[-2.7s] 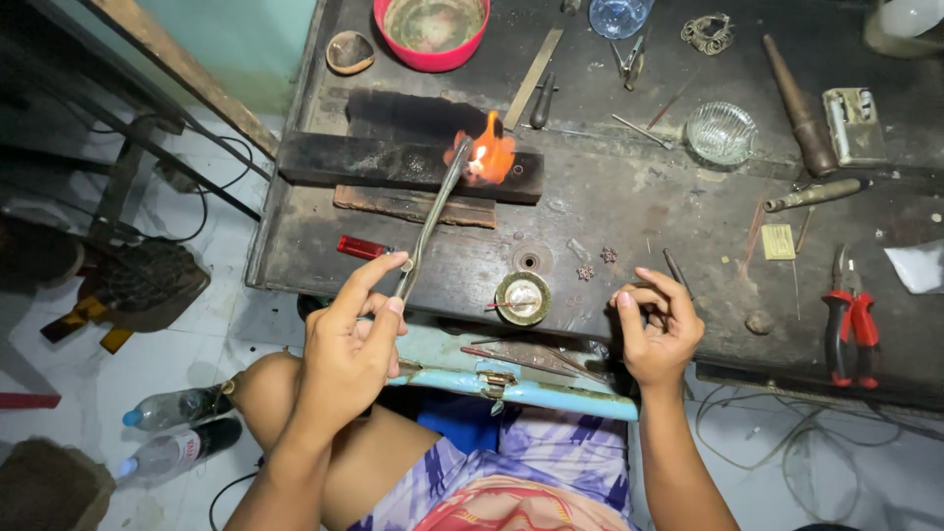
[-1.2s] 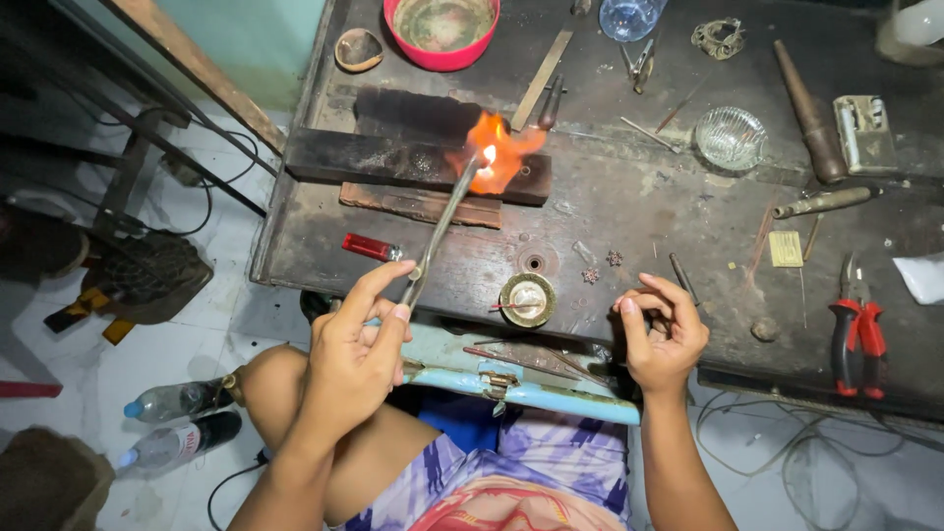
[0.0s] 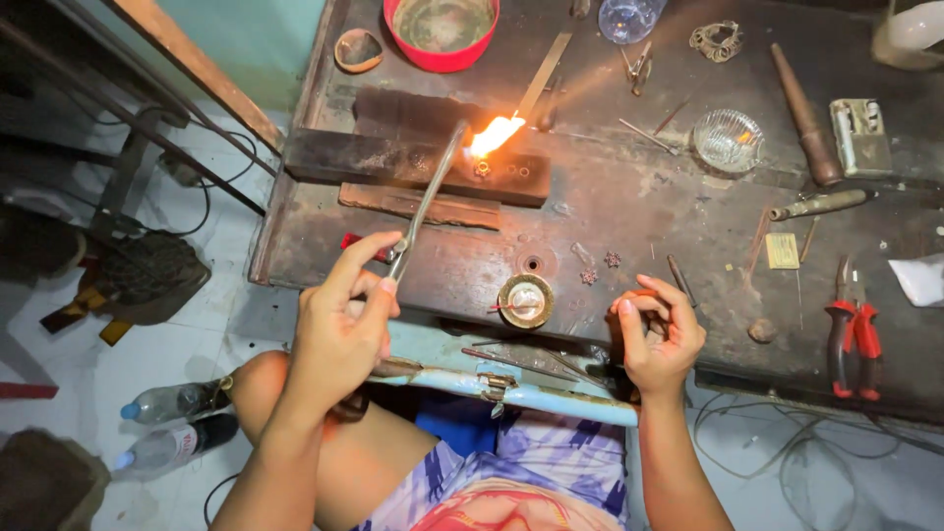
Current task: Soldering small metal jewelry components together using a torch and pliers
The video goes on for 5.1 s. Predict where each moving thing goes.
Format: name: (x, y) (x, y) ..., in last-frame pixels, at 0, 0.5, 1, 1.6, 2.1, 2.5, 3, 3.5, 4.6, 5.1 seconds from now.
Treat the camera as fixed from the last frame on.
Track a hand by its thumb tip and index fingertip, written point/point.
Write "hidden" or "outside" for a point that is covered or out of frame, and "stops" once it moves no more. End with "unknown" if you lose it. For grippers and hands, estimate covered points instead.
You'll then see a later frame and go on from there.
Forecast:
metal soldering torch: (409, 242) (419, 243) (422, 261) (403, 246) (409, 262) (423, 252) (401, 249) (415, 263) stops
left hand: (385, 284)/(405, 240) (396, 286)/(415, 242) (397, 303)/(411, 264) (382, 288)/(401, 246) (383, 309)/(400, 266) (394, 297)/(415, 255) (379, 295)/(396, 251) (387, 307)/(406, 265) stops

